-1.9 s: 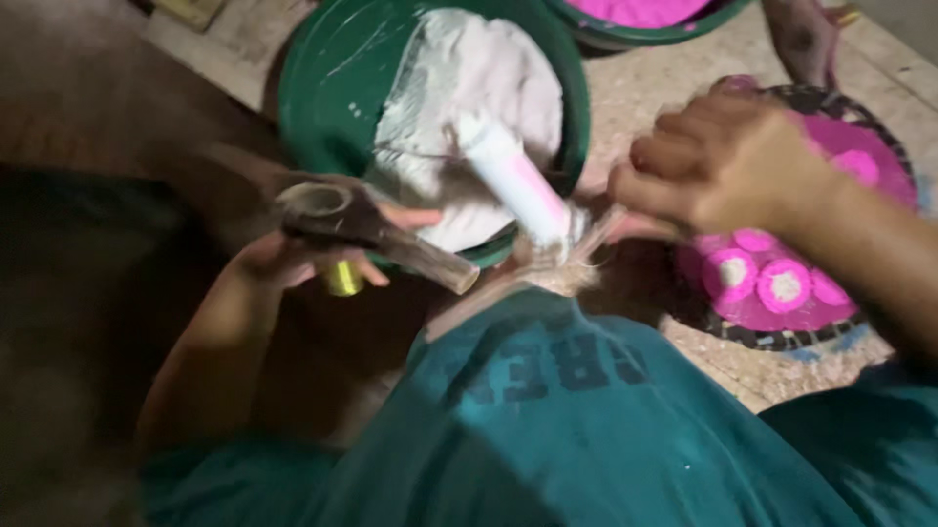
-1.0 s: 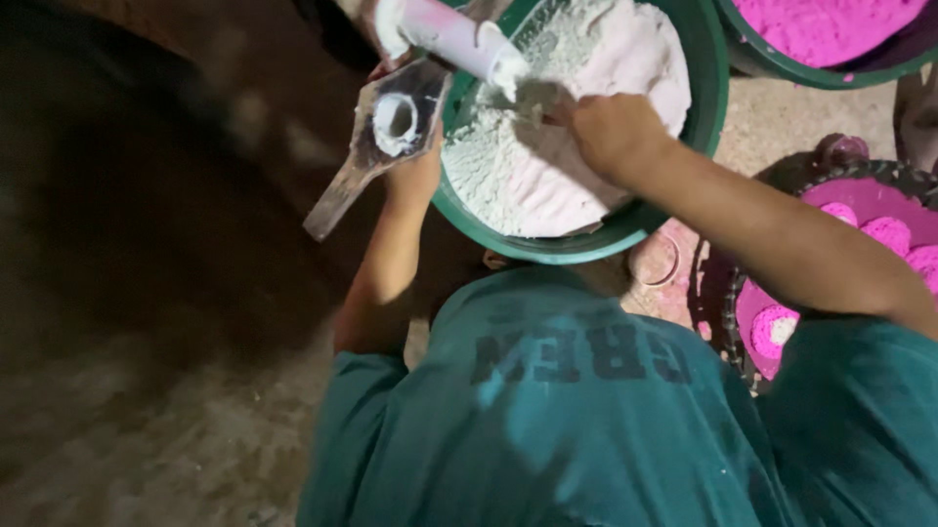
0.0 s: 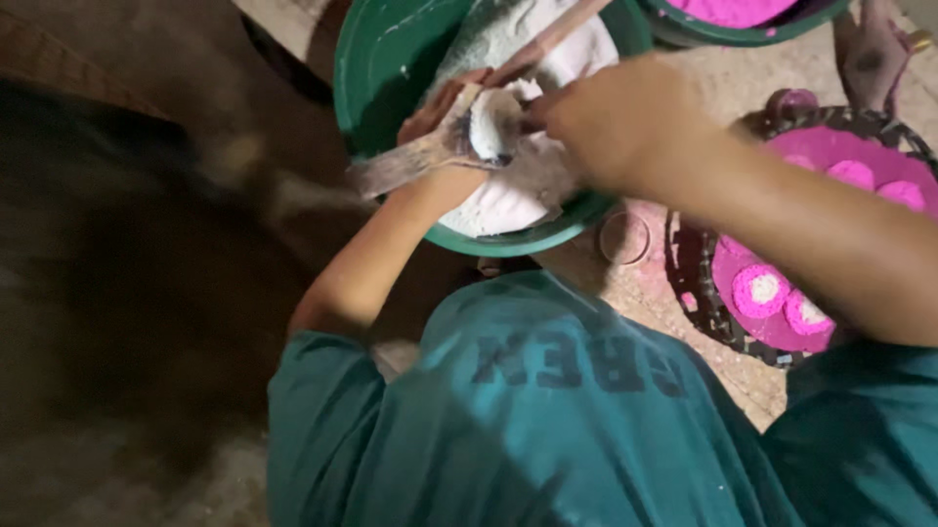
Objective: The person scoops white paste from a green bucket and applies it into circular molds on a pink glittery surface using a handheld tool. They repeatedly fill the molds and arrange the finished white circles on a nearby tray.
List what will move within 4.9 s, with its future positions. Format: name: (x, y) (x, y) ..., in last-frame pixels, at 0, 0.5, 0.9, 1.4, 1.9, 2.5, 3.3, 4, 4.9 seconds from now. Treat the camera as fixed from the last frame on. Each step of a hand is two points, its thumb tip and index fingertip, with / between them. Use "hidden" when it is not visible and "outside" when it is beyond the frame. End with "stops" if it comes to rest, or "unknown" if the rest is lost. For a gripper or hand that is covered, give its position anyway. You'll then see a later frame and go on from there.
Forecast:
wooden press half with brass barrel: (466, 135) (449, 139) (435, 136) (475, 116) (442, 149) (432, 139) (351, 48) (728, 312) (871, 333)
wooden press half with white plunger: (539, 47) (548, 40) (486, 19) (499, 1) (546, 36) (546, 27) outside (925, 414) (928, 384)
wooden-handled knife: (531, 114) (513, 135) (549, 96) (567, 137) (500, 140) (483, 125) (494, 162) (600, 196) (600, 196)
left hand: (505, 144)/(485, 77) (488, 160)/(470, 94) (474, 122)/(442, 67) (495, 101)/(480, 40) (492, 147)/(478, 75) (479, 138)/(463, 73) (409, 72)/(406, 57) (739, 326)/(768, 326) (889, 379)/(935, 359)
right hand: (567, 144)/(559, 131) (567, 164)/(554, 135) (600, 149)/(576, 100) (583, 164)/(577, 133) (537, 158)/(526, 142) (514, 152)/(513, 132) (535, 187)/(514, 156) (922, 428)/outside outside/(846, 409)

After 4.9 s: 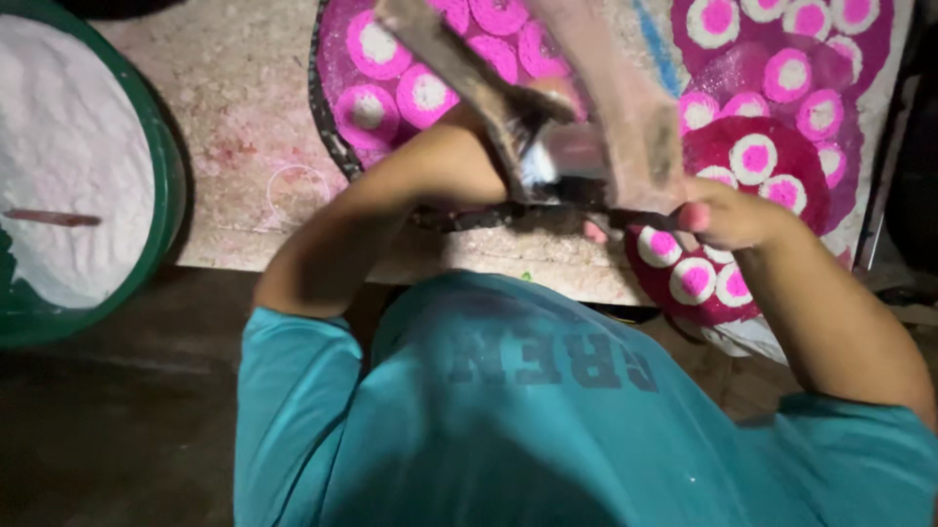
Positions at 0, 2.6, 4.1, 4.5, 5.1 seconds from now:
wooden press half with brass barrel: (510, 132) (564, 67) (495, 25) (470, 53) (396, 100)
wooden press half with white plunger: (638, 132) (640, 38) outside (514, 13) (442, 70)
left hand: (528, 177)/(593, 115) outside unknown
right hand: (676, 202)/(602, 195) (664, 59)/(619, 119) (571, 16)/(589, 69) (533, 28)/(550, 75) (466, 99)/(447, 129)

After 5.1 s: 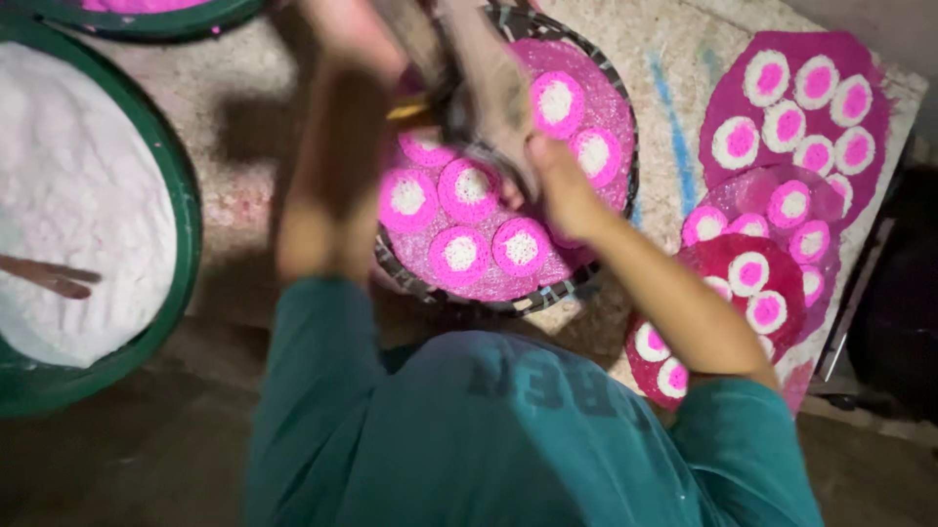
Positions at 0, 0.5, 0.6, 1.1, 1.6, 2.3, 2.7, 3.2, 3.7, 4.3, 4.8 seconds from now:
wooden press half with brass barrel: (444, 110) (374, 179) (384, 179) (392, 204) (563, 298) stops
wooden press half with white plunger: (495, 91) (403, 169) (409, 163) (400, 189) (578, 262) stops
pink mesh sheet with pink rounds: (498, 183) (498, 183) (498, 183) (498, 183) (672, 152) (653, 150) (718, 155) (868, 196) (809, 167) (819, 134) (819, 134)
black woven round tray: (498, 168) (498, 168) (498, 168) (498, 168) (498, 168) (498, 168) (498, 168) (498, 168) (498, 168) (746, 222) (703, 192)
right hand: (537, 139)/(498, 156) (425, 242)/(414, 260) (421, 230)/(411, 246) (409, 263)/(408, 276) (764, 190)/(770, 182) (756, 195)/(773, 196) (855, 196)/(861, 196) outside outside outside (796, 218)/(805, 205)

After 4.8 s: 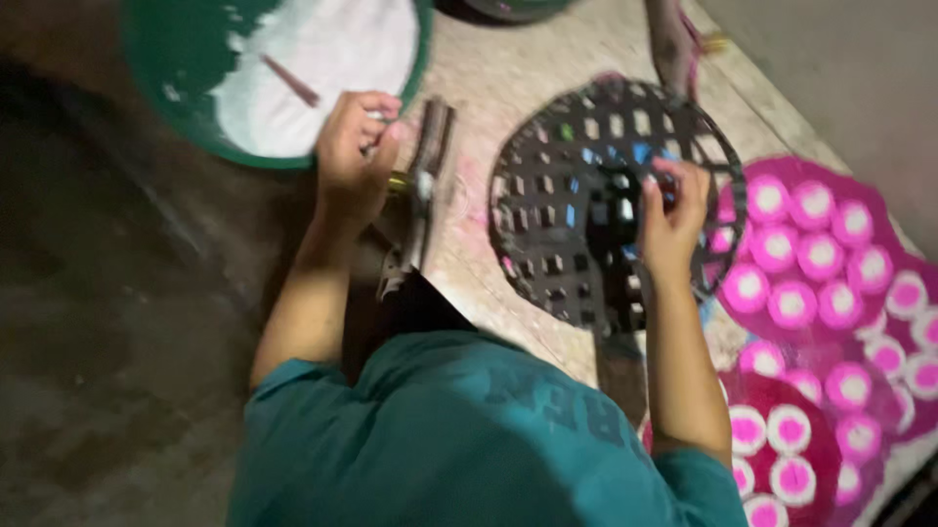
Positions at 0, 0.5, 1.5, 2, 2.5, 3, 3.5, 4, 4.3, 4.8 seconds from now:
wooden press half with brass barrel: (416, 184) (416, 184) (416, 184) (416, 184) (416, 184) (416, 184) (416, 184) (370, 116) (368, 121) (529, 141)
wooden press half with white plunger: (443, 173) (443, 173) (443, 173) (443, 173) (443, 173) (443, 173) (443, 173) (402, 124) (396, 113) (562, 170)
stack of plain pink mesh sheets: outside outside outside outside (580, 115) (615, 176) (607, 169) (561, 149) stops
left hand: (393, 132)/(392, 113) outside outside unknown
right hand: (648, 183)/(656, 167) (620, 184)/(629, 178) (606, 214)/(613, 212) (556, 148)/(562, 137) (711, 196)/(715, 176) (678, 249)/(713, 251) (684, 223)/(720, 214) (390, 180)/(407, 159) (366, 163)/(390, 130) (466, 223)/(522, 180)

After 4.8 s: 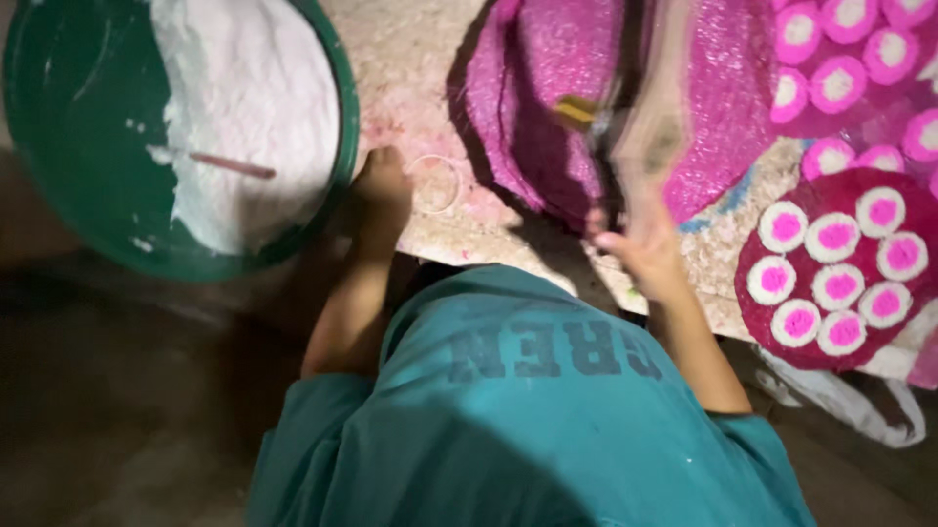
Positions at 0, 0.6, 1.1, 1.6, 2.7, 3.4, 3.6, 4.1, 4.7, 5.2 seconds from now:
wooden press half with brass barrel: (605, 120) (721, 138) (645, 131) (598, 114) (792, 148) (608, 309) (553, 433) outside outside outside
wooden press half with white plunger: (654, 132) (782, 140) (674, 91) (632, 85) (843, 143) (722, 362) (617, 459) (262, 439) outside outside
wooden-handled knife: (213, 161) (213, 161) (213, 161) (213, 161) (213, 161) (213, 161) (213, 161) (213, 161) (137, 150) (194, 174)
thin ring mold: (431, 183) (598, 148) (594, 138) (594, 138) (601, 139) (427, 156) stops
left hand: (405, 173)/(397, 158) (617, 102)/(604, 58) outside/(559, 12) outside/(521, 25) (585, 187)/(597, 91) (622, 342)/(653, 285) (579, 377)/(579, 356) (161, 397)/(211, 325) (17, 241)/outside (62, 219)/(14, 213)
right hand: (594, 239)/(616, 163) (749, 229)/(709, 186) (690, 115)/(682, 173) (650, 113)/(662, 152) (852, 204)/(772, 216) (694, 268)/(715, 250) (651, 391)/(642, 325) (402, 291)/(399, 227) (126, 185)/(114, 153) (117, 121)/(131, 105)

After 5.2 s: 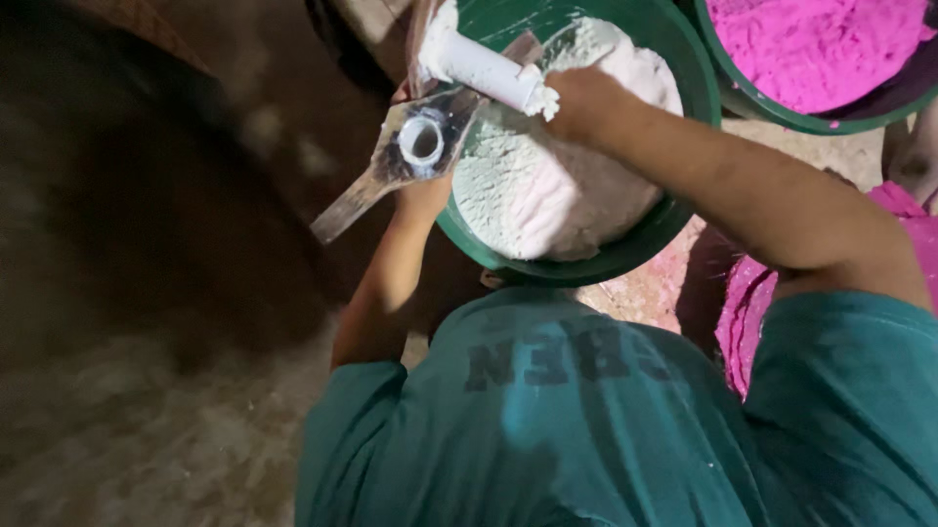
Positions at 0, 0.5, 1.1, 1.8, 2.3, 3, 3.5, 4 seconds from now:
wooden press half with brass barrel: (413, 146) (429, 131) (563, 187) (545, 142) (545, 181) (571, 197) (532, 152) (620, 197)
wooden press half with white plunger: (447, 51) (465, 43) (708, 114) (617, 37) (639, 80) (711, 119) (578, 31) (746, 122)
wooden-handled knife: (544, 179) (565, 222) (651, 198) (632, 231) (658, 207) (622, 210) (605, 184) hidden
left hand: (458, 144)/(442, 121) (479, 123)/(450, 94) (596, 203)/(598, 147) (593, 144)/(563, 39) (591, 164)/(550, 68) (597, 213)/(614, 145) (566, 151)/(548, 95) (586, 238)/(635, 268)
right hand: (541, 116)/(550, 112) (635, 243)/(591, 214) (694, 210)/(698, 182) (672, 276)/(660, 242) (725, 241)/(704, 222) (666, 247)/(669, 229) (638, 228)/(638, 190) (770, 248)/(787, 167)

